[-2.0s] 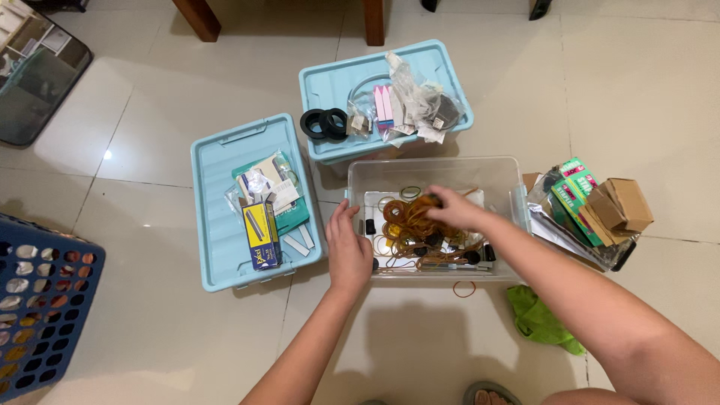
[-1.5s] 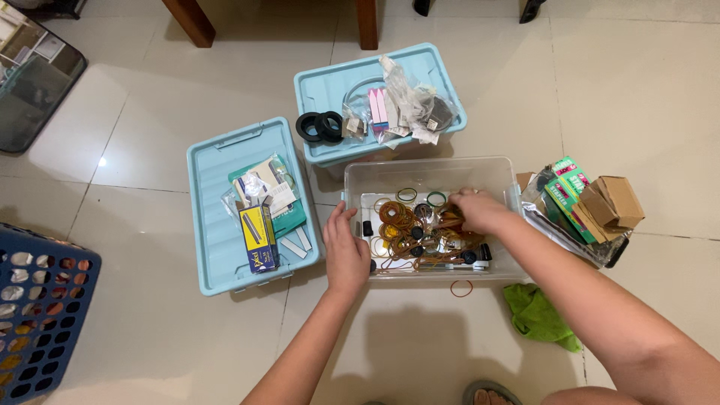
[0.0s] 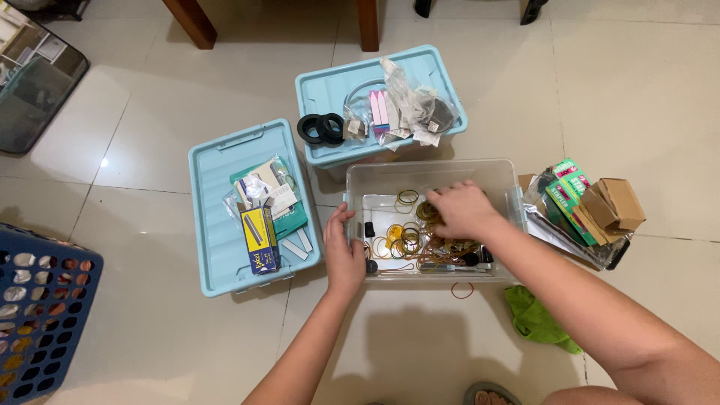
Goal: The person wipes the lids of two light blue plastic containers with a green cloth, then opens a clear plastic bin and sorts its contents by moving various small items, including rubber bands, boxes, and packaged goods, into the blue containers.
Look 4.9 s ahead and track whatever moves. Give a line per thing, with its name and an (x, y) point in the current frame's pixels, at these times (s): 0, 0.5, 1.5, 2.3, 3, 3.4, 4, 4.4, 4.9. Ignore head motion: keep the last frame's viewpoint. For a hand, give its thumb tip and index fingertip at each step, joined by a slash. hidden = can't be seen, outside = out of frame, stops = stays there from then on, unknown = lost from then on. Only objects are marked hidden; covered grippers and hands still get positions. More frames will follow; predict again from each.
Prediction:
bunch of rubber bands: (459, 217) (456, 213) (462, 224) (460, 197) (419, 218) (413, 215) (404, 217) (393, 220) (392, 222)
left hand: (351, 243)/(352, 215) (351, 244)/(352, 216) (353, 245)/(356, 217) (350, 244)/(352, 218) (390, 206)/(381, 196) (364, 197)/(390, 203) (388, 199)/(398, 196) (380, 205)/(396, 203) (371, 201)/(386, 202)
right hand: (442, 230)/(438, 200) (391, 266)/(363, 240) (466, 209)/(451, 203) (476, 192)/(474, 174) (432, 212)/(422, 197) (425, 210)/(416, 196) (414, 221)/(411, 202) (399, 234)/(396, 210) (442, 202)/(436, 186)

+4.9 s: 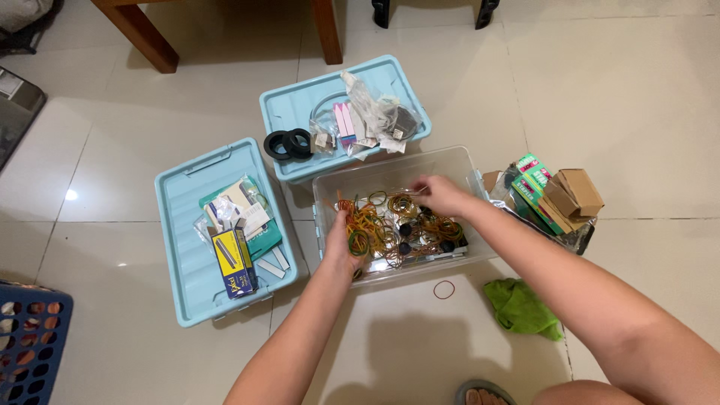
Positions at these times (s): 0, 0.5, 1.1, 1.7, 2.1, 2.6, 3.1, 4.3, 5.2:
bunch of rubber bands: (367, 228) (363, 224) (370, 229) (371, 231) (364, 234) (366, 233) (365, 233) (368, 237) (460, 304)
left hand: (345, 209)/(360, 209) (345, 205)/(352, 205) (356, 212)/(361, 211) (357, 207)/(368, 205) (346, 210)/(363, 207) (346, 212)/(363, 209) (345, 215)/(361, 212) (352, 218)/(367, 212) (452, 321)/(456, 303)
right hand: (414, 203)/(407, 188) (439, 210)/(434, 205) (424, 198)/(423, 189) (383, 230)/(377, 215) (368, 234)/(370, 221) (376, 228)/(373, 221) (373, 230)/(376, 224) (417, 211)/(414, 212) (459, 282)/(442, 287)

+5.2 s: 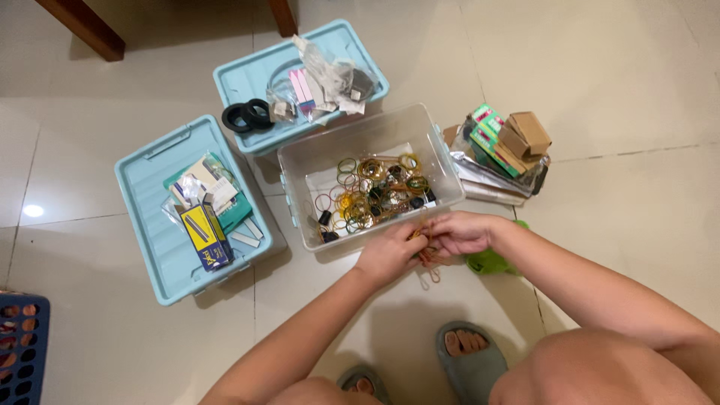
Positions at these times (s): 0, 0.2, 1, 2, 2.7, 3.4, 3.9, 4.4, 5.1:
clear plastic bin: (369, 178) (369, 178) (369, 178) (356, 168) (368, 177) stops
bunch of rubber bands: (425, 246) (411, 241) (405, 233) (369, 250) stops
small round black cap: (376, 194) (376, 194) (376, 194) (376, 194) (375, 170) (377, 174) (387, 168) (393, 165) (402, 161)
left hand: (419, 262)/(421, 246) (398, 255)/(407, 239) (387, 260)/(405, 221) (289, 198)/(265, 178) stops
right hand: (424, 228)/(409, 236) (416, 229)/(402, 226) (417, 217)/(410, 209) (379, 189)/(369, 181) (377, 178)/(373, 167) (381, 183)/(378, 171) (373, 163)/(372, 164) (373, 204)/(373, 199) (381, 156)/(391, 156)

